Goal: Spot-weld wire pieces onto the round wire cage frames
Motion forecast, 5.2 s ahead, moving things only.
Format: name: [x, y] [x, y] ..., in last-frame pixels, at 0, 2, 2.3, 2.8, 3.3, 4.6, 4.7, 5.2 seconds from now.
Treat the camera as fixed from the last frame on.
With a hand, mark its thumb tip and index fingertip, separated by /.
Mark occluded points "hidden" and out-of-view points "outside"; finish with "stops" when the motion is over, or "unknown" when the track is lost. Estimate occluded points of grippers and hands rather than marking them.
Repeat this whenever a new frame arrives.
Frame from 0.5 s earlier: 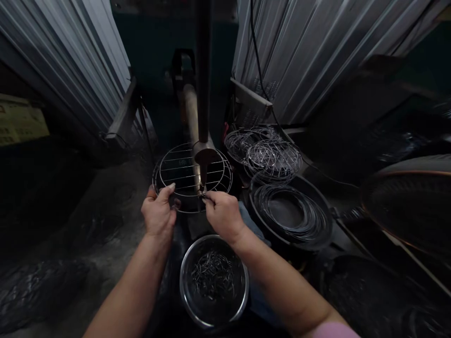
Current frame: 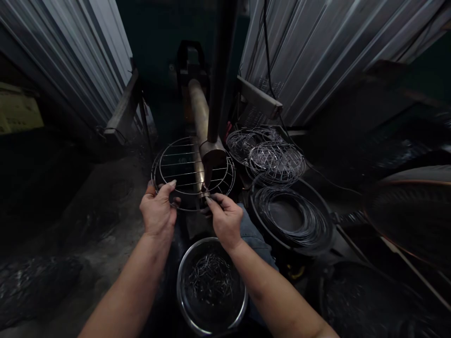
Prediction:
short wire piece: hidden hidden hidden [250, 247] [227, 224] [204, 197] [204, 196] [205, 194]
right hand: [208, 198]/[206, 197] [205, 278]/[200, 274] [210, 273]/[210, 269] [249, 253]/[251, 252] [228, 232]/[226, 230] [206, 200]/[204, 199] [206, 199]/[205, 198] [206, 196]/[204, 195]

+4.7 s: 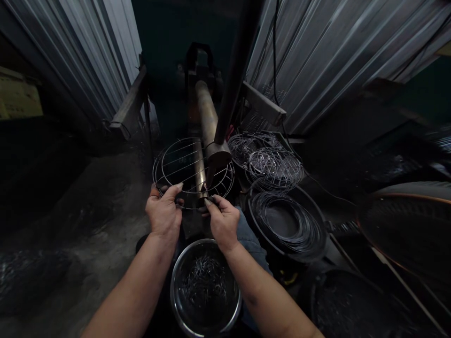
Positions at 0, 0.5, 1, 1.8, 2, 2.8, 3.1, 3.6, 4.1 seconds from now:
short wire piece: hidden hidden hidden [205, 207] [206, 204] [207, 198] [205, 197] [205, 193] [206, 199]
left hand: [182, 184]/[169, 186] [182, 180]/[168, 185] [180, 171]/[164, 165] [173, 185]/[161, 184] [176, 185]/[164, 185] [175, 181]/[163, 181] [175, 179]/[163, 180] [176, 175]/[165, 177] [176, 175]/[164, 177]
right hand: [206, 200]/[205, 199] [206, 197]/[204, 196] [213, 206]/[220, 199] [208, 213]/[207, 211] [208, 208]/[204, 207] [208, 202]/[206, 200] [206, 201]/[205, 199] [206, 195]/[205, 194] [206, 202]/[204, 198]

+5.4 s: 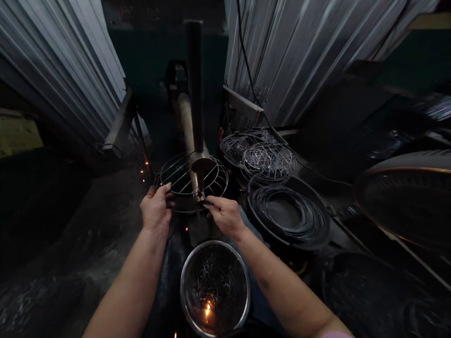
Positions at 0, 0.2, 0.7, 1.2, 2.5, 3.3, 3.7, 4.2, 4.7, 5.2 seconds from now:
round wire cage frame: [192, 182] [191, 182] [182, 188] [185, 186] stops
short wire piece: hidden hidden [208, 214] [202, 200] [202, 199] hidden hidden hidden hidden hidden
short wire piece: hidden hidden hidden hidden hidden hidden hidden [242, 244] [220, 234] [199, 201]
left hand: [171, 184]/[163, 187] [164, 172]/[160, 175] [164, 195]/[151, 200] [169, 194]/[157, 197] [171, 188]/[160, 192] [170, 188]/[158, 187] [169, 189]/[156, 187] unknown
right hand: [206, 205]/[200, 207] [223, 203]/[217, 200] [211, 216]/[207, 216] [205, 202]/[203, 202] [204, 202]/[202, 201] [209, 233]/[204, 233] [207, 280]/[209, 283] [243, 249]/[244, 246] [224, 236]/[220, 238] [201, 204]/[197, 204]

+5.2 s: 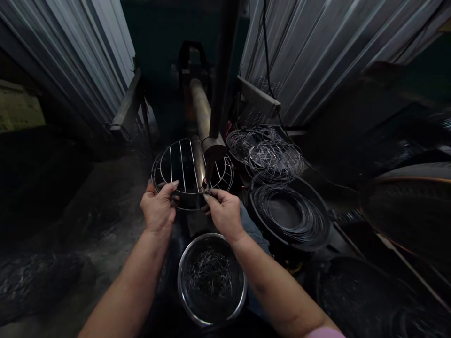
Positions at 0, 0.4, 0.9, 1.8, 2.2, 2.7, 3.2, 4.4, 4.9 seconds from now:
short wire piece: hidden hidden hidden hidden hidden hidden hidden [211, 210] [207, 196]
right hand: [205, 195]/[202, 195] [208, 199]/[206, 199] [207, 196]/[208, 197] [210, 196]/[210, 194] [208, 194]/[209, 193] [207, 191]/[207, 191] [208, 188]/[208, 189] [214, 213]/[208, 221] [209, 199]/[207, 198]

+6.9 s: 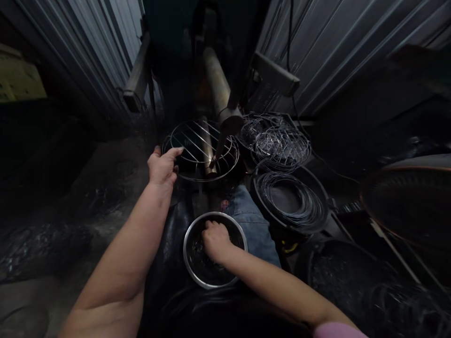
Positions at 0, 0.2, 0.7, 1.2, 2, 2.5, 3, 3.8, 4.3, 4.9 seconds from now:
short wire piece: hidden hidden hidden hidden hidden hidden hidden [218, 185] [211, 168] [214, 168]
left hand: [182, 148]/[170, 145] [180, 150]/[166, 147] [190, 159]/[175, 157] [189, 160]/[173, 159] [187, 151]/[175, 152] [188, 152]/[173, 152] unknown
right hand: [206, 237]/[205, 237] [217, 237]/[212, 239] [215, 177]/[210, 176] [219, 173]/[215, 173] [217, 171]/[214, 170] [216, 170]/[214, 169] [209, 219]/[205, 218] [221, 190]/[215, 191] [213, 171]/[208, 169] [216, 171]/[213, 172]

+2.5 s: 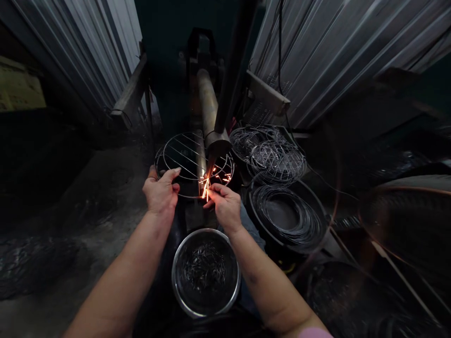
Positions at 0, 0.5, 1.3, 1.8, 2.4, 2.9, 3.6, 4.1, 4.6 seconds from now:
short wire piece: hidden hidden [208, 205] [202, 186] [206, 186] [207, 183] [209, 185] hidden hidden
right hand: [207, 188]/[206, 186] [201, 238]/[196, 237] [212, 210]/[205, 211] [204, 189]/[199, 187] [207, 189]/[205, 189] [207, 184]/[205, 185] [213, 186]/[209, 186] [199, 274]/[197, 271] [219, 254]/[218, 253]

